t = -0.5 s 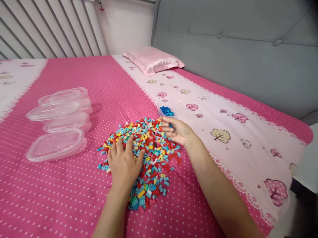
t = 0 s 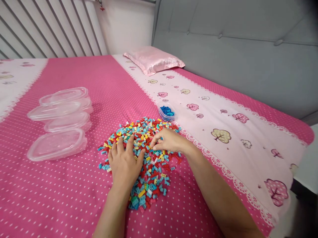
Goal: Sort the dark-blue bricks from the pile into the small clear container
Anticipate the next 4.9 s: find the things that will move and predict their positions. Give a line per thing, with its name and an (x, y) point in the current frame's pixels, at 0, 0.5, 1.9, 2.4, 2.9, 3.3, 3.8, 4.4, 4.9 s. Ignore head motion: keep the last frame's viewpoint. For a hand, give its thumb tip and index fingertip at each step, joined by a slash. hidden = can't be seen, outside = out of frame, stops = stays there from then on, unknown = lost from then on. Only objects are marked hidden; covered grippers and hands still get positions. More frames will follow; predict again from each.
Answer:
small bunch of turquoise bricks: hidden hidden (170, 129) hidden hidden hidden (170, 128) (187, 121) (190, 120)
small turquoise brick: hidden hidden hidden hidden hidden hidden (159, 134) (188, 111) hidden
right hand: (154, 149)/(151, 148) (153, 152)/(151, 152) (161, 119)/(159, 127) (157, 146)/(156, 146) (159, 153)/(156, 149) (158, 155)/(154, 150) (160, 137)/(160, 133) (189, 111)/(190, 111) (191, 117)/(196, 113)

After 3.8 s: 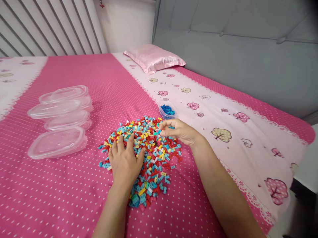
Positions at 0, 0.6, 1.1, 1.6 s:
small bunch of turquoise bricks: (170, 127) (187, 120) (190, 119) hidden
small turquoise brick: (160, 132) (189, 110) hidden hidden
right hand: (160, 135)/(160, 131) (190, 110)/(191, 109) (192, 116)/(196, 112) unknown

